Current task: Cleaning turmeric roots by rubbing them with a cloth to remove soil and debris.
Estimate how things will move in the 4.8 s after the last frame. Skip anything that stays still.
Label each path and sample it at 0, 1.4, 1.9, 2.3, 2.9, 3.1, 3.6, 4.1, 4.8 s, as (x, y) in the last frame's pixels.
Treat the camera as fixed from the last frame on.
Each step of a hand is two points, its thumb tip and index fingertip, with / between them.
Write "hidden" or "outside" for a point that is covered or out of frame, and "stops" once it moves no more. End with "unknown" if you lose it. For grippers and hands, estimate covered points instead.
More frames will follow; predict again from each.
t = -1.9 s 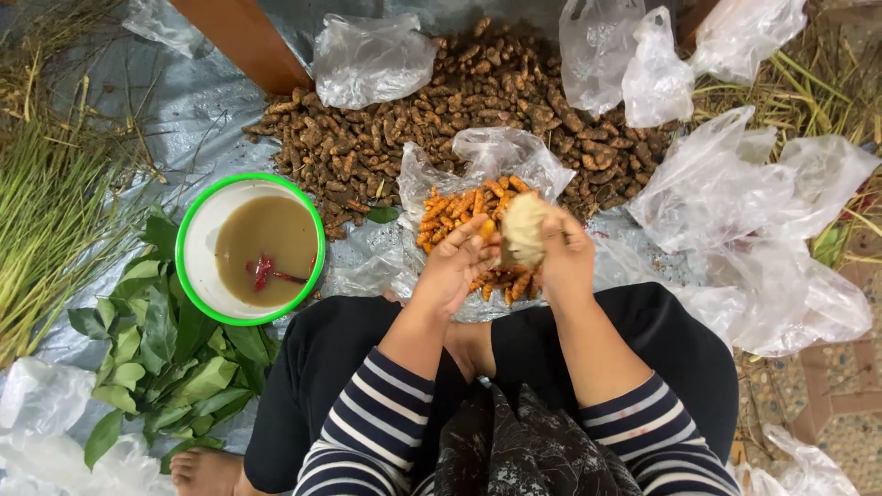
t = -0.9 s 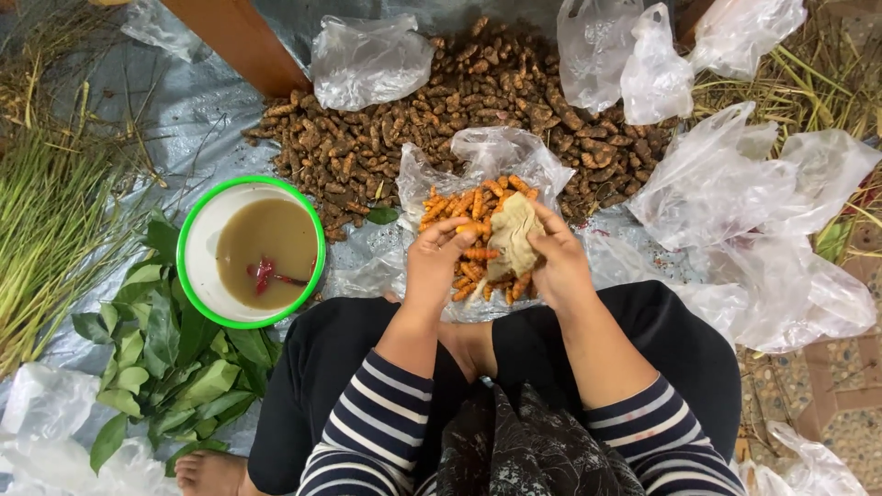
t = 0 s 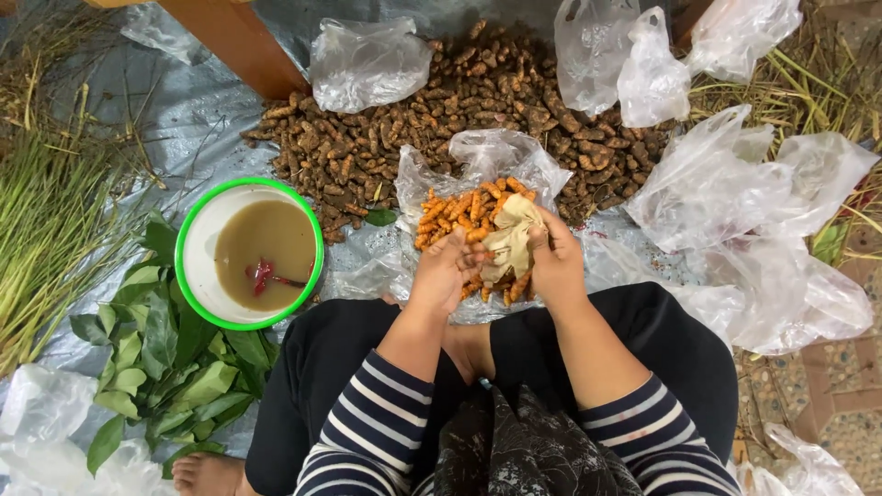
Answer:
beige cloth rag: (513, 237) (523, 250) (514, 249) (496, 266) (499, 246) (503, 243) (528, 223) (548, 215) (562, 207)
small orange turmeric root: (478, 249) (491, 254) (496, 245) (495, 233) (496, 198) (496, 186) (497, 155) outside hidden
left hand: (461, 226)/(472, 240) (480, 239)/(485, 237) (499, 247)/(499, 245) (489, 241)/(489, 232) (483, 238)/(480, 232) (483, 243)/(481, 233) (495, 169)/(485, 154) outside (510, 134)/(505, 137)
right hand: (539, 226)/(530, 210) (561, 209)/(530, 192) (520, 230)/(508, 212) (502, 238)/(497, 228) (497, 246)/(492, 228) (499, 237)/(492, 220) (544, 206)/(555, 193) (561, 196)/(553, 183) (581, 193)/(568, 188)

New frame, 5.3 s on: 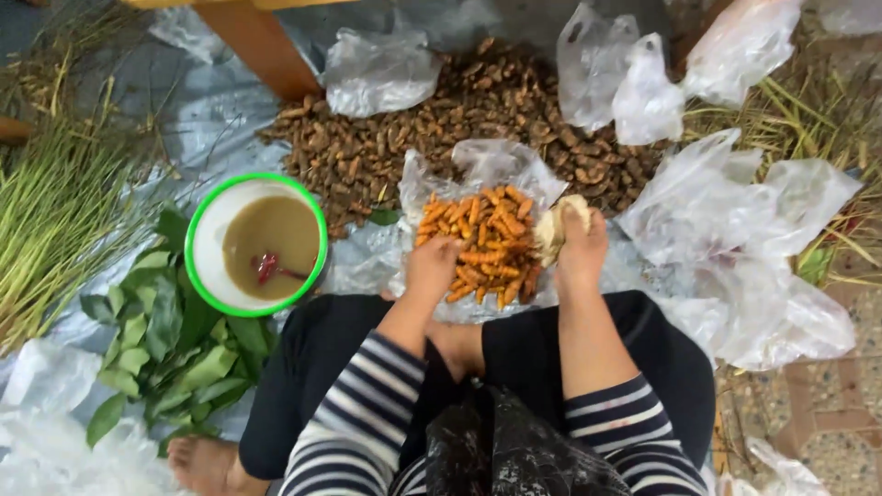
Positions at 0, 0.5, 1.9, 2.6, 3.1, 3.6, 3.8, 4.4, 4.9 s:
beige cloth rag: (557, 227) (543, 243) (522, 228) (505, 257) (502, 250) (494, 242) (483, 247) (500, 252) (501, 287)
long thick orange turmeric root: hidden hidden (474, 244) (485, 251) (486, 246) (480, 236) (477, 236) (484, 242) (495, 255)
left hand: (459, 242)/(455, 243) (489, 274)/(480, 264) (485, 262)/(467, 236) (491, 276)/(482, 248) (487, 272)/(477, 245) (482, 264)/(477, 243) (481, 267)/(478, 240) (485, 267)/(476, 239) (496, 279)/(488, 250)
right hand: (570, 206)/(574, 212) (577, 213)/(564, 212) (554, 225)/(538, 212) (490, 255)/(500, 262) (488, 257)/(503, 256) (505, 255)/(500, 254) (497, 265)/(490, 263) (497, 253)/(506, 241) (514, 262)/(517, 263)

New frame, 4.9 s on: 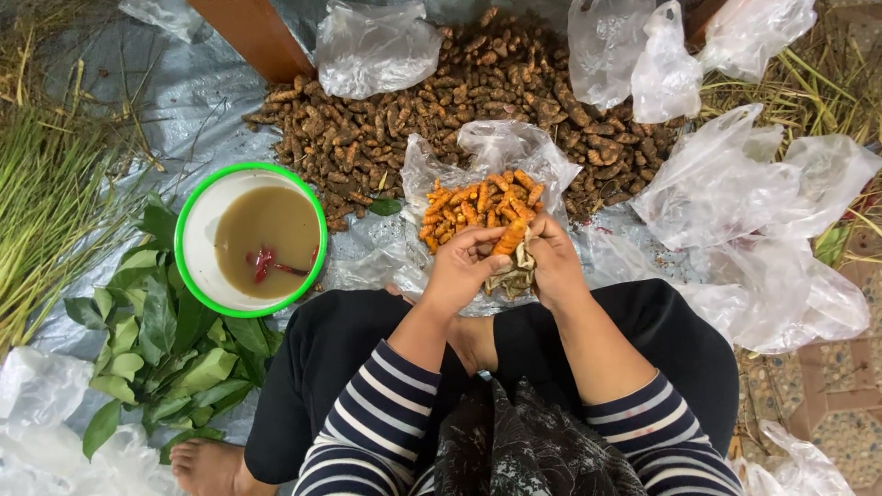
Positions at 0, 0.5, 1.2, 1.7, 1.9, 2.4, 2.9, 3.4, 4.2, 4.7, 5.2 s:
beige cloth rag: (517, 269) (503, 245) (519, 270) (500, 242) (493, 248) (489, 249) (493, 243) (488, 248) (509, 261) (540, 227) (497, 242)
long thick orange turmeric root: (511, 236) (492, 223) (535, 217) (514, 228) (508, 236) (501, 238) (530, 226) (511, 232) (502, 231) (483, 227) (480, 241)
left hand: (514, 261)/(504, 231) (491, 243)/(486, 223) (528, 287)/(506, 296) (513, 255)/(500, 223) (491, 252)/(493, 244) (475, 258)/(487, 234) (504, 249)/(491, 223) (486, 254)/(491, 252) (500, 246)/(467, 201) (482, 244)/(471, 223) (491, 256)/(487, 241)
right hand: (530, 243)/(533, 244) (507, 242)/(506, 232) (553, 223)/(532, 225) (520, 239)/(518, 227) (508, 251)/(511, 239) (502, 245)/(508, 247) (525, 232)/(532, 222) (504, 242)/(515, 229) (514, 240)/(525, 230) (579, 213)/(567, 237) (503, 244)/(496, 232)

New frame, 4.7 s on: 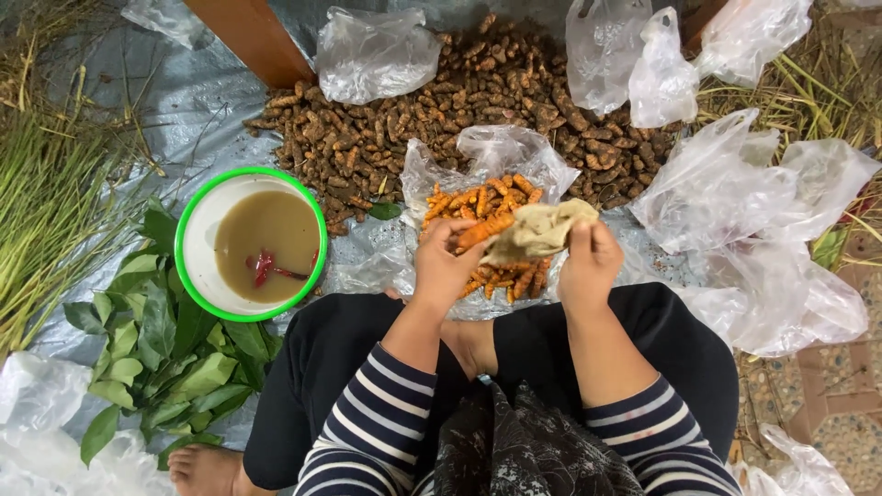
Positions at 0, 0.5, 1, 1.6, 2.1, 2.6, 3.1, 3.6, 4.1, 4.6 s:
beige cloth rag: (540, 230) (497, 244) (548, 222) (497, 224) (506, 229) (508, 254) (499, 230) (518, 225) (536, 228) (512, 246)
long thick orange turmeric root: (484, 230) (481, 244) (477, 235) (478, 247) hidden hidden hidden (500, 244) (494, 248) (507, 258)
left hand: (483, 246)/(472, 226) (492, 259)/(488, 244) (485, 241)/(482, 216) (503, 257)/(488, 234) (520, 259)/(506, 242) (529, 277)/(506, 243) (503, 252)/(477, 232) (507, 252)/(479, 229) (507, 259)/(482, 230) (514, 276)/(502, 247)
right hand: (579, 217)/(567, 240) (504, 247)/(496, 235) (574, 201)/(543, 189) (509, 242)/(491, 233) (516, 225)/(536, 189) (549, 220)/(529, 248) (504, 235)/(529, 199) (522, 221)/(540, 208) (554, 250)/(523, 208) (524, 238)/(525, 255)

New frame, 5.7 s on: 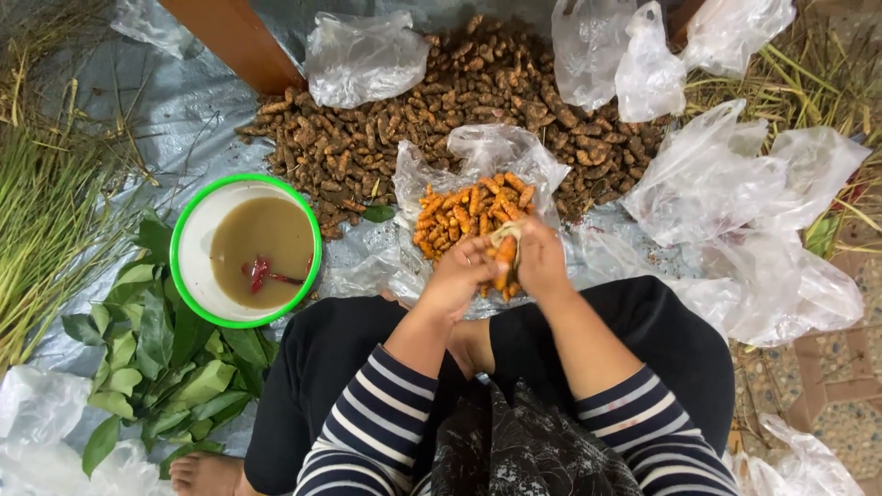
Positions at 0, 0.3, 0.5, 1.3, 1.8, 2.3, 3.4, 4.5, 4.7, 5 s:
beige cloth rag: (506, 236) (529, 227) (518, 224) (527, 226) (489, 250) (529, 230) (502, 268) (551, 186) (540, 191) (507, 212)
long thick orange turmeric root: (504, 258) (497, 241) (474, 239) (494, 241) (486, 245) (490, 249) (488, 236) outside outside hidden
left hand: (505, 264)/(494, 241) (501, 258)/(492, 234) (489, 246)/(472, 231) (472, 238)/(469, 231) (484, 241)/(478, 258) (471, 233)/(467, 239) (474, 239)/(466, 243) outside (524, 127)/(540, 123) (475, 233)/(478, 224)
right hand: (529, 224)/(508, 236) (567, 212)/(543, 211) (537, 215)/(512, 210) (557, 209)/(525, 216) (497, 237)/(503, 244) (568, 207)/(537, 232) (523, 215)/(515, 246) (564, 192)/(557, 165) (543, 187)/(553, 175) (513, 206)/(535, 189)

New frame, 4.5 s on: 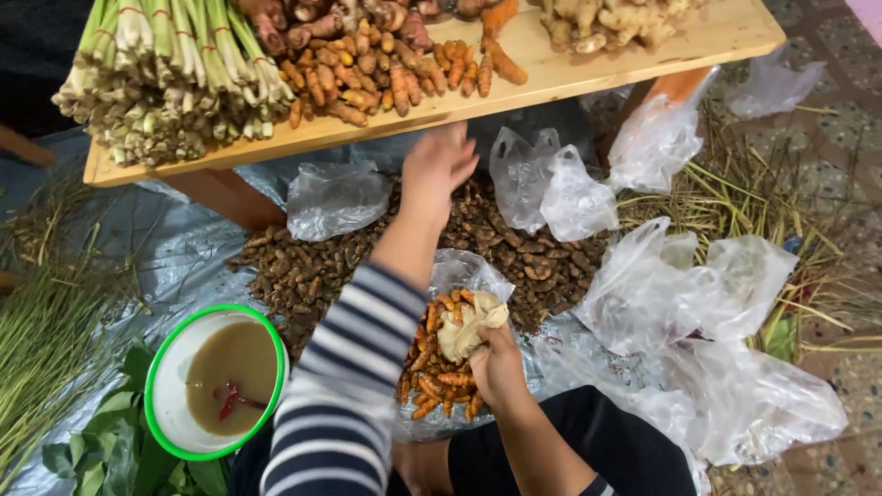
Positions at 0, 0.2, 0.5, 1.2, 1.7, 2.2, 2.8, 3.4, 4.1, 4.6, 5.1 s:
beige cloth rag: (471, 325) (460, 331) (435, 347) (416, 392) (443, 373) (512, 384) (404, 397) (430, 416) (417, 393) (398, 414) (444, 385)
stubby orange turmeric root: hidden hidden hidden hidden hidden hidden (381, 392) (425, 400) (436, 372) (422, 377) (408, 383)
left hand: (457, 133)/(459, 132) (429, 282)/(444, 277) (403, 370)/(408, 359) (392, 397)/(389, 384) (377, 394)/(376, 379) (415, 437)/(423, 418) (381, 394)/(382, 384) (411, 417)/(410, 380) (408, 397)/(408, 384) (422, 419)/(408, 387) (410, 405)/(400, 369)
right hand: (482, 333)/(479, 302) (461, 329)/(475, 312) (436, 345)/(463, 322) (447, 377)/(462, 367) (463, 385)/(459, 372) (554, 371)/(519, 335) (407, 411)/(403, 388) (424, 383)/(436, 378) (420, 398)/(424, 396) (392, 420)/(390, 391) (472, 359)/(456, 349)

